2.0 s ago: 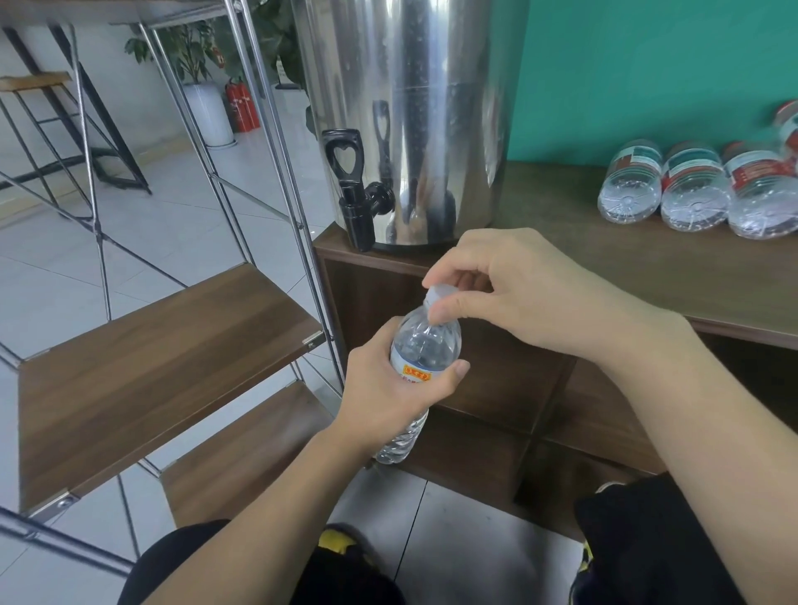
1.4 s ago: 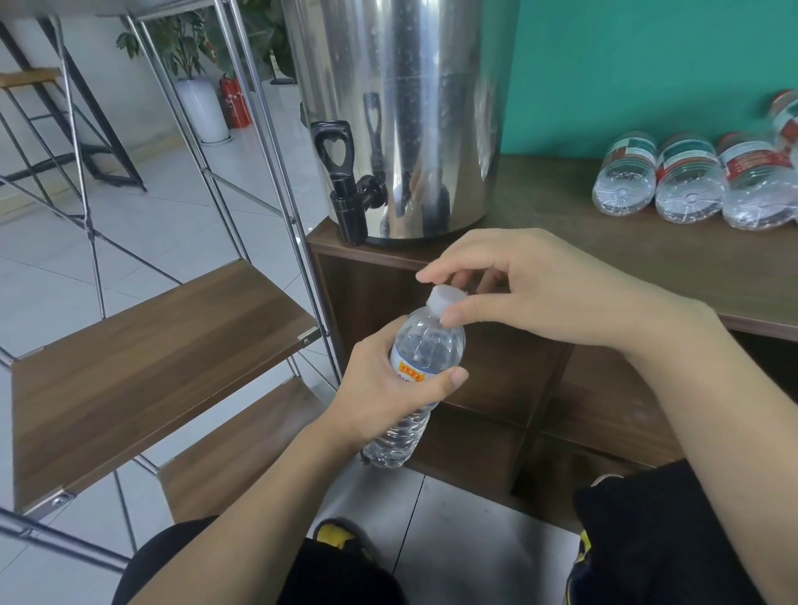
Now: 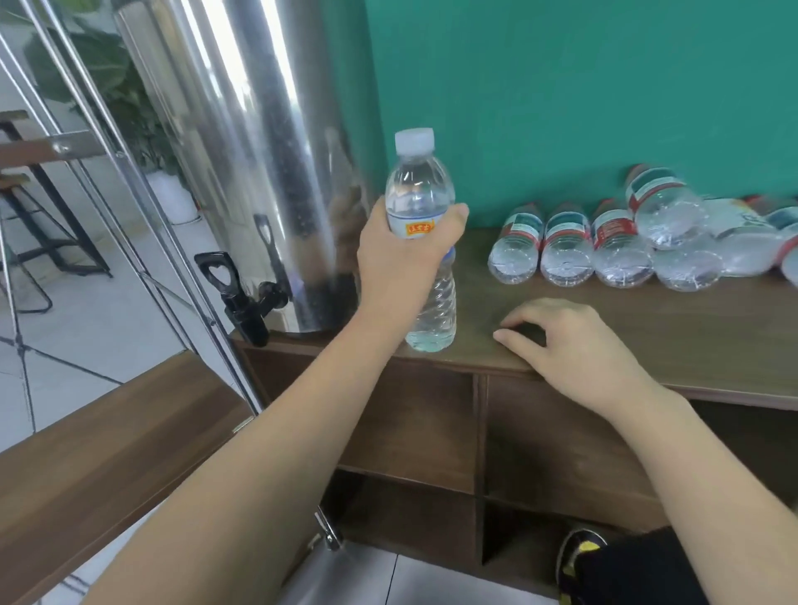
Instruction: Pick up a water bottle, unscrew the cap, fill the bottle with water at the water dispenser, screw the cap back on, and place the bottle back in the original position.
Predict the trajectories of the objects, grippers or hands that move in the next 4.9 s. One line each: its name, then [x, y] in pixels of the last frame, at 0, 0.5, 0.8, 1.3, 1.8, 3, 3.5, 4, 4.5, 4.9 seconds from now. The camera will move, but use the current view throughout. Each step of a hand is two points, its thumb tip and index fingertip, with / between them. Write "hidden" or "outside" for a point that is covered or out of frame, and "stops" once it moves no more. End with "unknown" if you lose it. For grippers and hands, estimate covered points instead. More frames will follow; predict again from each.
clear bottle with blue and white label: [423, 246] [438, 234] [440, 234] [426, 226] [416, 209] [411, 203] stops
white bottle cap: [414, 141] [428, 135] [432, 135] [416, 132] [410, 124] stops
clear bottle with red label: [517, 246] [517, 246] [517, 246] [517, 246] [517, 246] [496, 259] [463, 296] [431, 333] [333, 415] [319, 432]
red bottle cap: hidden [529, 208] [529, 208] [529, 208] [529, 208] [504, 224] [500, 251] [509, 268] [367, 343] [354, 376]
left hand: [461, 209]/[433, 204] [484, 219]/[445, 210] [442, 317]/[402, 281] [419, 344]/[402, 347] [419, 343]/[404, 349] [416, 343]/[407, 341] [459, 299]/[445, 281] [418, 382]/[397, 330] [358, 435]/[324, 362] [348, 443]/[326, 381]
right hand: [499, 331]/[502, 332] [493, 327]/[495, 329] [494, 328]/[499, 307] [422, 304]/[444, 267] [411, 269]/[430, 241] [457, 292]/[463, 274] [528, 301]/[523, 290] [499, 271]/[513, 256] [351, 350]/[347, 335] [338, 366]/[350, 376]

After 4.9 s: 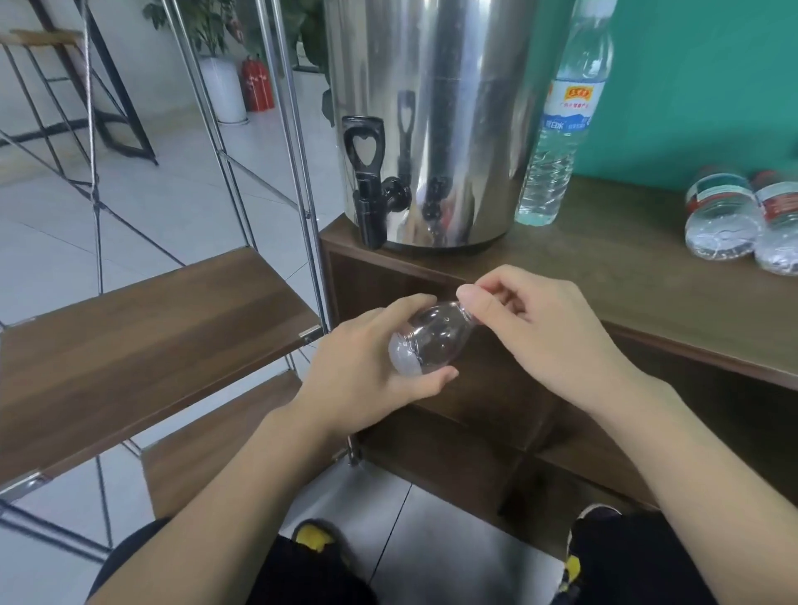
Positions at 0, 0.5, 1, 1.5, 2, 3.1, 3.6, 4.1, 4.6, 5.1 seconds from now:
clear bottle with red label: [409, 354] [414, 365] [401, 382] [408, 373] [377, 350] [370, 330] [374, 324] stops
red bottle cap: [474, 303] [487, 330] [494, 296] [497, 271] [490, 265] stops
black dispenser tap lever: [363, 145] [363, 145] [363, 145] [363, 145] [363, 145] [349, 200] stops
left hand: [455, 372]/[436, 302] [456, 392]/[446, 315] [456, 385]/[446, 323] [454, 356]/[411, 315] [417, 317]/[365, 293] [415, 301]/[369, 270] [409, 307]/[368, 272] [412, 306]/[368, 274] stops
right hand: [464, 288]/[466, 303] [481, 318]/[474, 327] [497, 319]/[484, 282] [484, 285]/[501, 263] [446, 252]/[471, 211] [347, 212]/[349, 194] [488, 242]/[495, 248] [474, 267]/[492, 265] stops

